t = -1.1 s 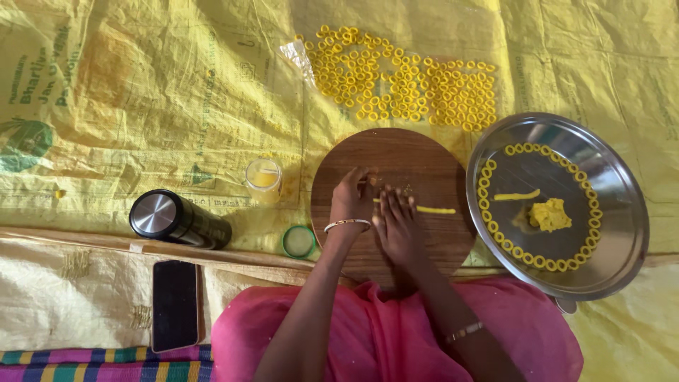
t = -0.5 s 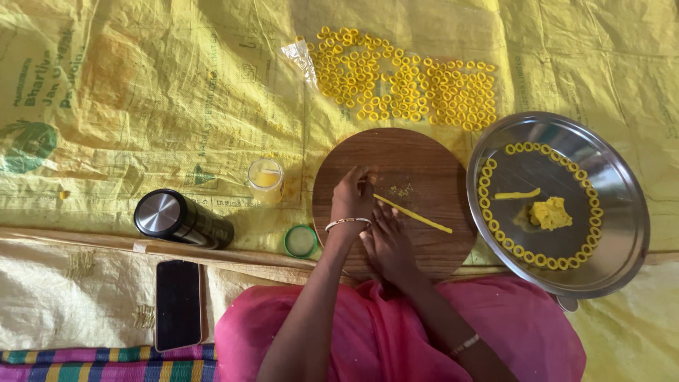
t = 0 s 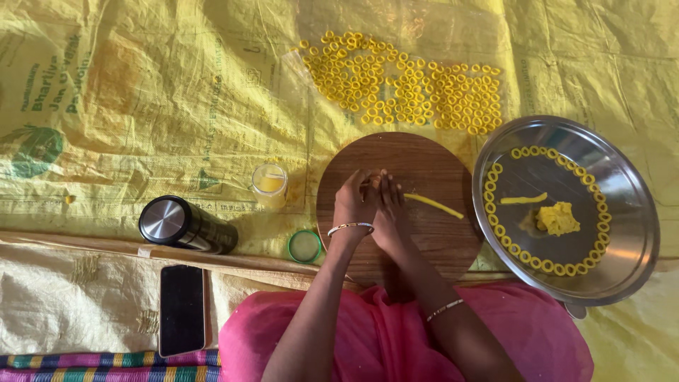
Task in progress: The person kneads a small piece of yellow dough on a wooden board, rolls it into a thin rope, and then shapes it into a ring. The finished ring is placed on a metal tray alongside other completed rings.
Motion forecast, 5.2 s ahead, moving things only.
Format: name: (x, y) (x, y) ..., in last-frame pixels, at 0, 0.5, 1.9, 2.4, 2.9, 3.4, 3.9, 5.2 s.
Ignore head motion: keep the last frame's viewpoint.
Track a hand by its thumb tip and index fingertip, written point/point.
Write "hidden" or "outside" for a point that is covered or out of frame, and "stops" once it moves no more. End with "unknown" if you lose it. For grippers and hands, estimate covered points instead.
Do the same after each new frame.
yellow dough rope: (421, 199) (424, 190) (412, 209) (408, 198) (409, 218) (408, 224) (410, 222) (413, 219)
right hand: (364, 204)/(374, 174) (368, 188)/(382, 160) (417, 221)/(412, 204) (374, 219)/(381, 191) (370, 237)/(381, 208) (371, 249)/(384, 219) (373, 243)/(388, 213) (381, 236)/(396, 208)

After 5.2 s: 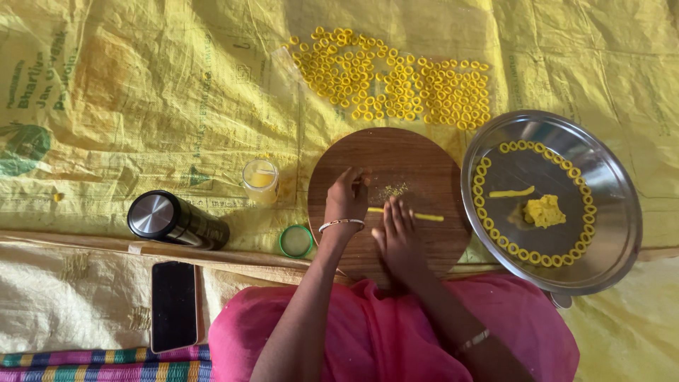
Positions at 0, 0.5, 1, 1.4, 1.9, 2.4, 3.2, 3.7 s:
right hand: (373, 231)/(388, 203) (379, 240)/(392, 213) (381, 249)/(395, 220) (382, 213)/(399, 187) (386, 213)/(401, 188) (389, 209)/(404, 186) (389, 244)/(404, 218) (393, 228)/(408, 203)

